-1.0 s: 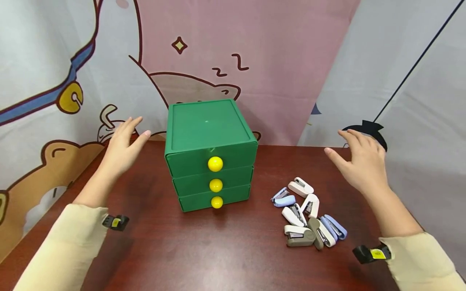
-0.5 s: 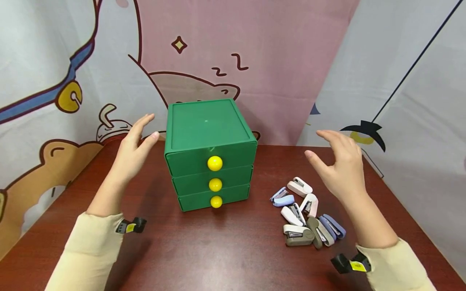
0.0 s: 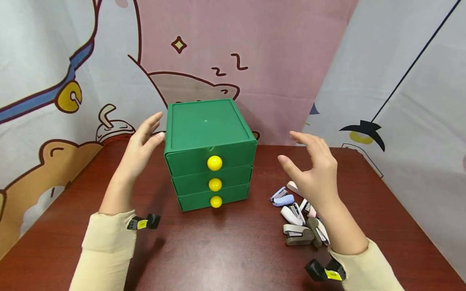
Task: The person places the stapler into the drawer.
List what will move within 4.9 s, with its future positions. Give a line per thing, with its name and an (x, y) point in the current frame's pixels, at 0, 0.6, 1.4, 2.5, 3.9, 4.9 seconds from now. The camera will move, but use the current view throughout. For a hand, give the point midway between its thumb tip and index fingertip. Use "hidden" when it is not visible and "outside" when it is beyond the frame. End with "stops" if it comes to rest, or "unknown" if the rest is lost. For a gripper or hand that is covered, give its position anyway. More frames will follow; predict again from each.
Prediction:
green drawer with yellow knob: (213, 160) (213, 160) (212, 160) (219, 186) stops
left hand: (167, 123) (170, 128) stops
right hand: (291, 144) (246, 161) (218, 166) (227, 196) (284, 184) (304, 173)

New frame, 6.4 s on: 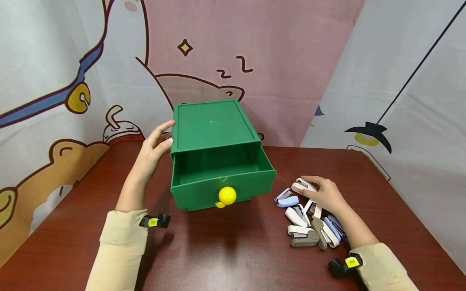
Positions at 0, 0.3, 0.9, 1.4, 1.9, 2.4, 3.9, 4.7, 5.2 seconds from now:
white mini stapler: (304, 187) (304, 183) (303, 169) (300, 158) (292, 149) (261, 144) (248, 172) stops
right hand: (307, 184) (308, 181) (307, 165) (302, 154) (294, 146) (263, 143) (279, 154) (291, 178) (291, 191)

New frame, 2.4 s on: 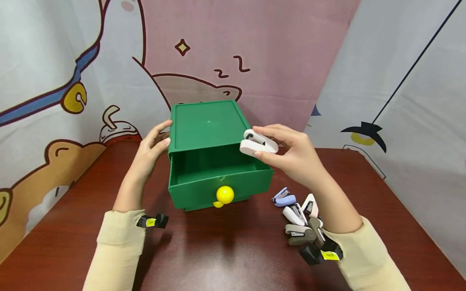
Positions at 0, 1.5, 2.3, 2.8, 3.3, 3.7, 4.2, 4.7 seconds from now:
white mini stapler: (258, 144) (240, 174) stops
light blue mini stapler: (284, 198) (284, 198) (284, 198) (284, 198) (283, 198) (283, 198) (284, 194) (289, 180)
right hand: (260, 142) (276, 153) (289, 178) (288, 190) (287, 196) (286, 198) (287, 194) (293, 180)

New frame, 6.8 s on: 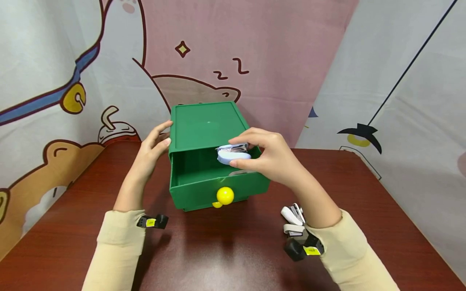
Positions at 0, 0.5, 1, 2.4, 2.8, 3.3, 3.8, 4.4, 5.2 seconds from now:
light blue mini stapler: (234, 154) (222, 159) (223, 168) stops
right hand: (236, 154) (224, 159) (228, 158) (290, 178) (302, 188) (312, 197) (314, 203) (313, 206) (313, 196)

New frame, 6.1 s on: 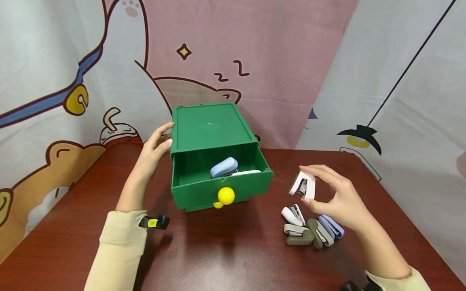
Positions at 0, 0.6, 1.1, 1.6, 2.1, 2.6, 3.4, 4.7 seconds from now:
pale pink mini stapler: (303, 185) (288, 175) (258, 164) (223, 155) (198, 158) (192, 166) (190, 178) (190, 178)
right hand: (308, 185) (294, 175) (262, 164) (226, 154) (204, 158) (196, 166) (202, 161) (230, 200)

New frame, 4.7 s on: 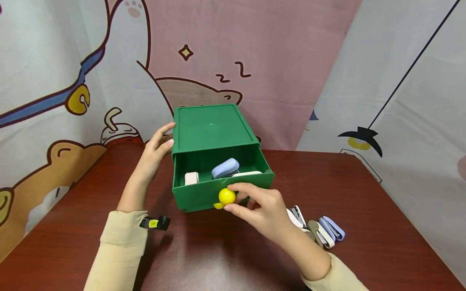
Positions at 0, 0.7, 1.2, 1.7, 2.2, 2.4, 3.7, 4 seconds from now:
green drawer with yellow knob: (224, 191) (221, 172) (218, 161) stops
green drawer with yellow knob: hidden (217, 184) (217, 184) (217, 184) (217, 182) (217, 182) (223, 210) (224, 216)
right hand: (232, 200) (227, 180) (223, 165) (229, 170) (225, 187) (223, 189) (231, 219) (232, 225)

